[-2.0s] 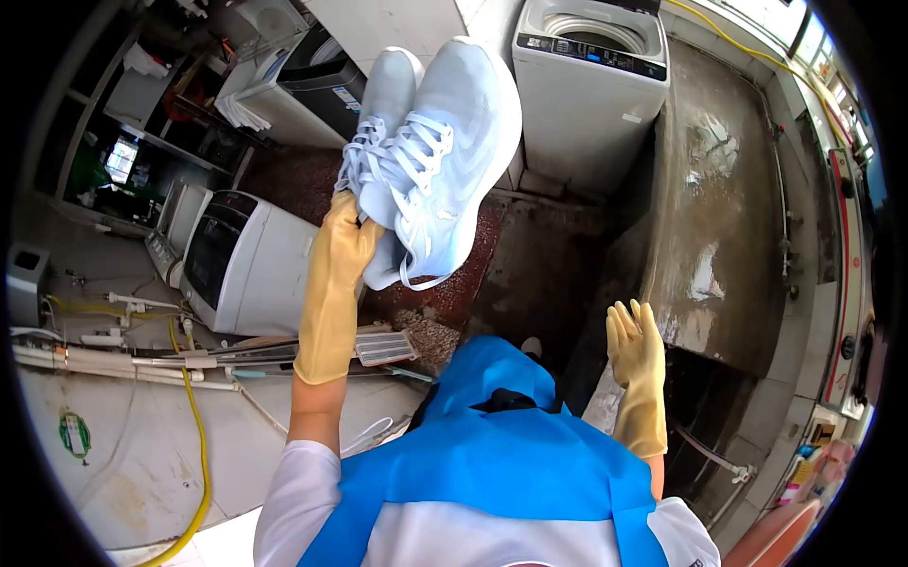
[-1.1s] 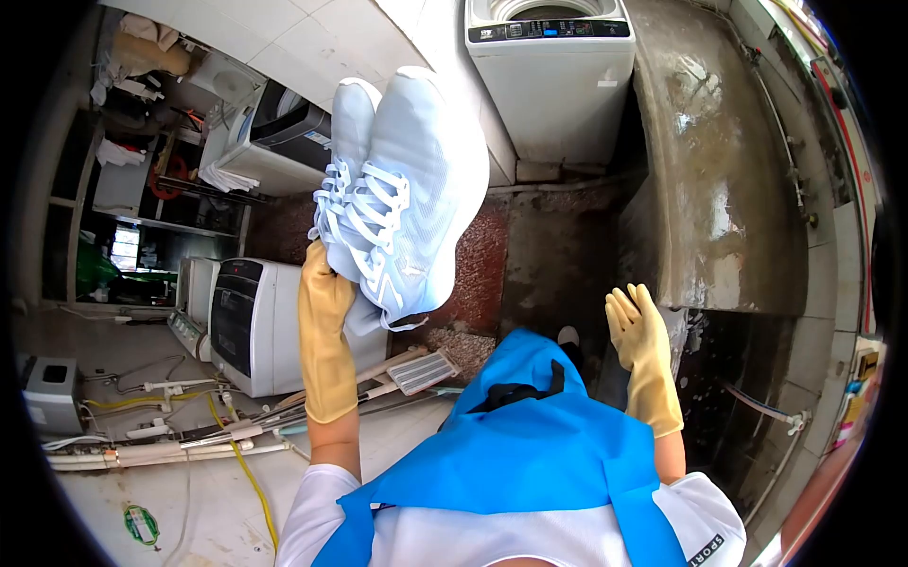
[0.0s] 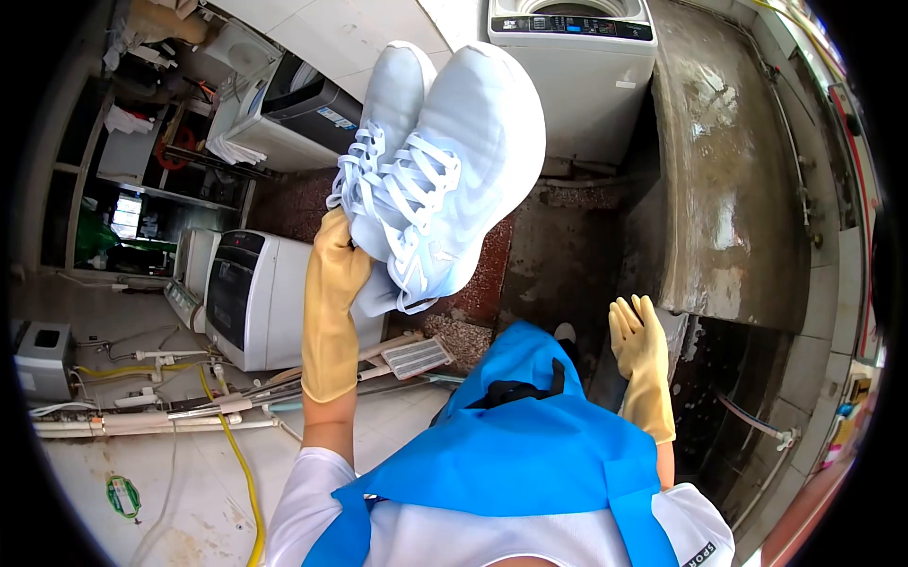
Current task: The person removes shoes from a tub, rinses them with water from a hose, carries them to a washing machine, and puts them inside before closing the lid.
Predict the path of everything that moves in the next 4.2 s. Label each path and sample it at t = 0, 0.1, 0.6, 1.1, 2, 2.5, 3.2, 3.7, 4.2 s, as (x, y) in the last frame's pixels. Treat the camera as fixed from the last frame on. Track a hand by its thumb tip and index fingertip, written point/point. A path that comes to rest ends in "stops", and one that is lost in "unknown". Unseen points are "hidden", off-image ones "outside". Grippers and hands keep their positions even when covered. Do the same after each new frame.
light blue sneaker: (380, 135) (389, 130) (427, 116) (457, 121) (479, 127) (501, 146) (525, 143) (385, 132) (239, 150)
light blue sneaker: (457, 170) (466, 172) (505, 175) (531, 196) (538, 201) (545, 219) (553, 215) (412, 170) (258, 158)
left hand: (377, 226)/(372, 213) (378, 226)/(376, 210) (408, 217)/(414, 187) (440, 215)/(437, 191) (434, 219)/(437, 202) (456, 226)/(457, 213) (474, 205)/(473, 199) (376, 170)/(372, 170) (246, 159)/(245, 157)
right hand: (647, 302)/(632, 299) (648, 303)/(633, 297) (652, 307)/(638, 299) (640, 331)/(628, 301) (640, 319)/(628, 289) (662, 296)/(646, 292) (683, 318)/(666, 309) (611, 259)/(600, 239) (468, 158)/(477, 170)

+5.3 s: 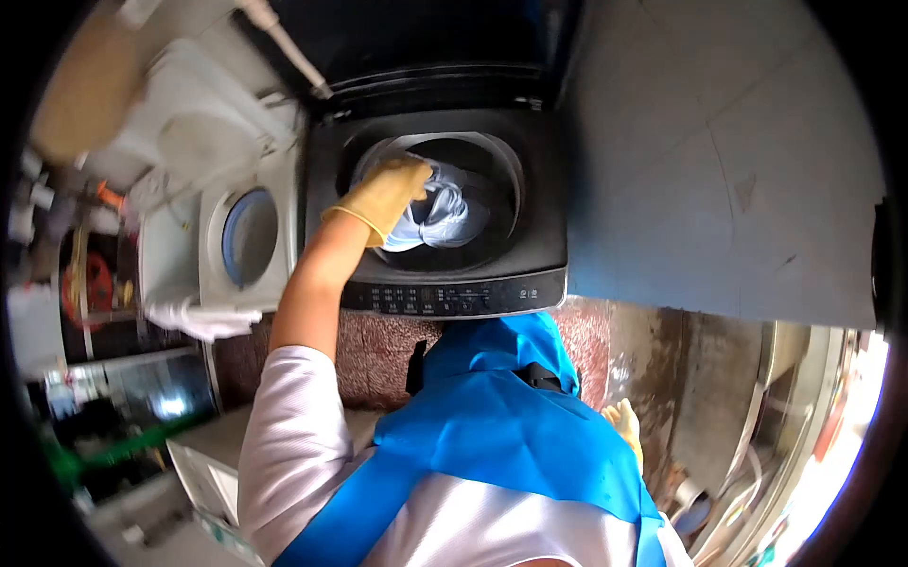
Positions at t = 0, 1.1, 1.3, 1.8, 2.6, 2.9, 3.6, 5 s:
light blue sneaker: (437, 220) hidden hidden hidden hidden hidden hidden (463, 244)
left hand: (422, 191)/(421, 180) (417, 204)/(413, 201) (419, 241)/(419, 238) (455, 249)/(456, 245) (434, 213)/(429, 213) (439, 197)/(436, 202) (474, 253)/(477, 235) (434, 247)/(429, 241)
right hand: (629, 400)/(616, 404) (597, 399)/(590, 400) (579, 401)/(573, 403) (532, 421)/(532, 430) (543, 393)/(543, 402) (539, 395)/(539, 402) (531, 416)/(531, 425) (534, 421)/(532, 430)

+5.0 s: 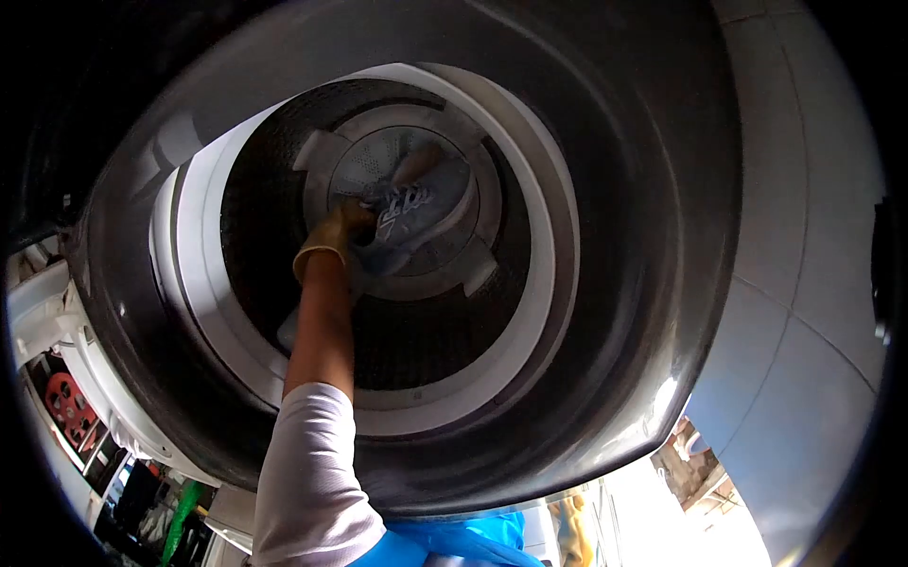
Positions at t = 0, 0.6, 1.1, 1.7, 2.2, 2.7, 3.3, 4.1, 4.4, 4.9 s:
light blue sneaker: hidden hidden (152, 509) hidden (138, 493) (155, 424) (210, 422) stops
light blue sneaker: (416, 210) (393, 219) (283, 432) (232, 559) hidden (75, 445) (100, 430) (141, 403) (152, 379) (179, 390)
left hand: (374, 231)/(365, 216) (370, 250)/(353, 231) (157, 528)/(143, 500) unknown
right hand: (562, 497)/(559, 492) (580, 491)/(591, 471) outside unknown

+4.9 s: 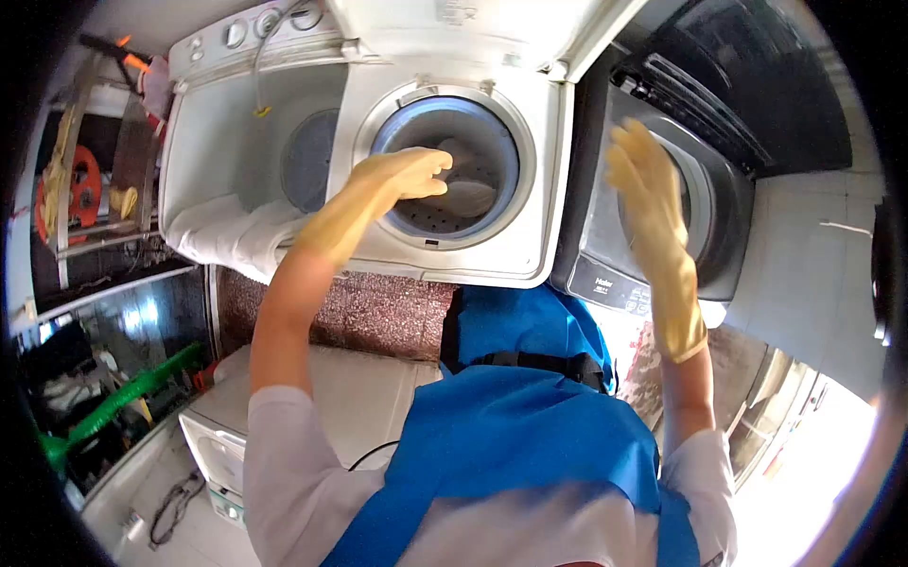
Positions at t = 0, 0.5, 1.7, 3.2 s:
cream washer lid with floral print: (475, 28) (475, 28) (475, 28) (456, 161)
left hand: (442, 188)/(443, 166) (485, 191)/(479, 181) (432, 187)/(446, 149) (394, 260)/(426, 234)
right hand: (620, 151)/(626, 126) (686, 431)/(686, 432) (632, 448)/(631, 443) (717, 241)/(737, 204)

